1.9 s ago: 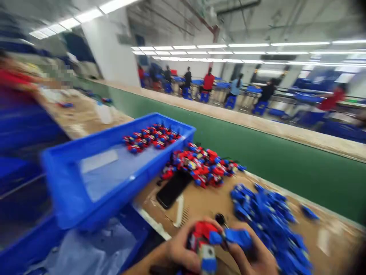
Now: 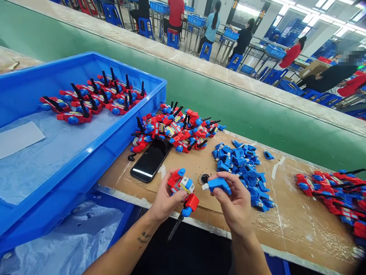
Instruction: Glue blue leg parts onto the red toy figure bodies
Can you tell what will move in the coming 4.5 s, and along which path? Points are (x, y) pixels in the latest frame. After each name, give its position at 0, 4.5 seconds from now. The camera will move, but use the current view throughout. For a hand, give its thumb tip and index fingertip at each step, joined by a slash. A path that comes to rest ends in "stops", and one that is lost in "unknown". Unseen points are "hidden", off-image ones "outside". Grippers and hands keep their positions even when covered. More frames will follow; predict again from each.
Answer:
left hand: (186, 192)/(181, 174) (118, 208)/(119, 161)
right hand: (214, 187)/(218, 176) (280, 175)/(275, 170)

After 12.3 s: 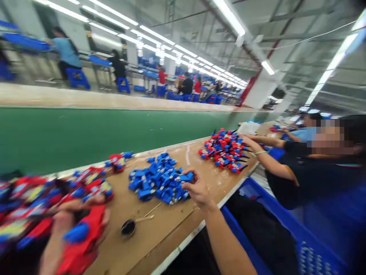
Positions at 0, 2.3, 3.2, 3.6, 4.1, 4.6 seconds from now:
red toy figure body: hidden hidden (100, 255) (128, 254) (114, 252) (143, 210)
blue leg part: (188, 178) (158, 199) (129, 208) (127, 234) (149, 229) (181, 215)
right hand: (182, 184)/(185, 173) (149, 212)/(149, 198) (124, 226)/(126, 211) (125, 246)/(122, 228) (145, 256)/(141, 219) (173, 226)/(178, 205)

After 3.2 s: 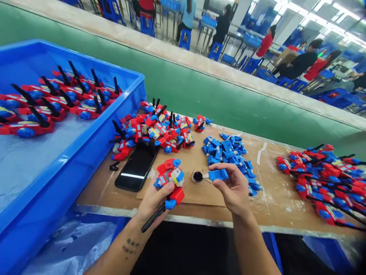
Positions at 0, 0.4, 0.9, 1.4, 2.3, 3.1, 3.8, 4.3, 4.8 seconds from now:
red toy figure body: (170, 182) (183, 196) (176, 187) (201, 176) (298, 208) stops
blue leg part: (218, 175) (218, 195) (248, 213) (260, 220) (315, 225) stops
red toy figure body: hidden hidden hidden hidden (197, 131) (204, 137) (166, 185) (164, 184) (169, 195)
blue leg part: hidden hidden hidden hidden hidden (253, 166) (226, 191) (200, 183) (217, 176)
left hand: (174, 188)/(175, 172) (196, 199)/(197, 188) (205, 195)/(198, 183) (250, 197)/(237, 177) (198, 144)/(196, 143) (202, 148)/(201, 153) (158, 188)/(158, 167) (168, 184)/(168, 170) (172, 195)/(170, 177)
right hand: (211, 186)/(214, 175) (213, 203)/(215, 188) (238, 231)/(238, 197) (240, 218)/(264, 210) (294, 217)/(312, 219) (258, 164)/(247, 161) (219, 195)/(224, 178) (201, 185)/(197, 179) (212, 182)/(215, 171)

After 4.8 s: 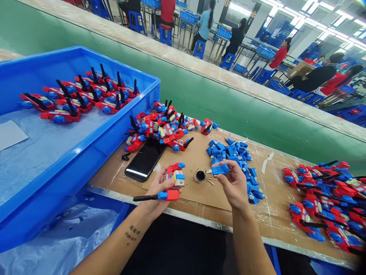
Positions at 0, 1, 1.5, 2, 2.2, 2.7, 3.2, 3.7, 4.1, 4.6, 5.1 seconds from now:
red toy figure body: (173, 182) (186, 183) (286, 178) (300, 198) (293, 193) stops
blue leg part: (220, 170) (210, 180) (311, 200) hidden hidden hidden hidden hidden hidden hidden hidden
red toy figure body: (178, 144) (178, 144) (178, 144) (181, 141) (183, 143) (177, 157) (170, 170) (163, 177) (167, 177) (178, 171) (186, 171)
blue leg part: hidden hidden hidden hidden hidden (272, 169) (274, 186) (207, 174) (206, 169) (217, 191) (195, 194)
left hand: (177, 179)/(176, 166) (201, 180)/(187, 171) unknown
right hand: (214, 175)/(219, 165) (213, 213)/(233, 185) (296, 195)/(300, 188) (305, 200)/(313, 202) (316, 199)/(308, 191) (266, 166)/(264, 161) (273, 186)/(276, 180) (207, 180)/(203, 170) (204, 174)/(203, 166) (209, 193)/(216, 184) (189, 197)/(197, 190)

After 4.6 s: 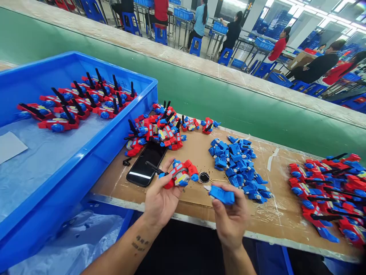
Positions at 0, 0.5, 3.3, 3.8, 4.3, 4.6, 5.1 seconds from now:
red toy figure body: (181, 174) (189, 173) (340, 210) hidden hidden hidden hidden
blue leg part: (222, 195) (199, 199) hidden hidden hidden hidden hidden
red toy figure body: (208, 125) (208, 125) (208, 125) (208, 125) (210, 126) (205, 129) (188, 148)
blue leg part: hidden hidden hidden hidden hidden (238, 137) (228, 179)
right hand: (214, 198)/(221, 188) (193, 201)/(201, 195) (358, 197)/(360, 204) (348, 215)/(341, 202) (269, 137)/(265, 136) (232, 126)/(237, 132) (228, 182)/(225, 176)

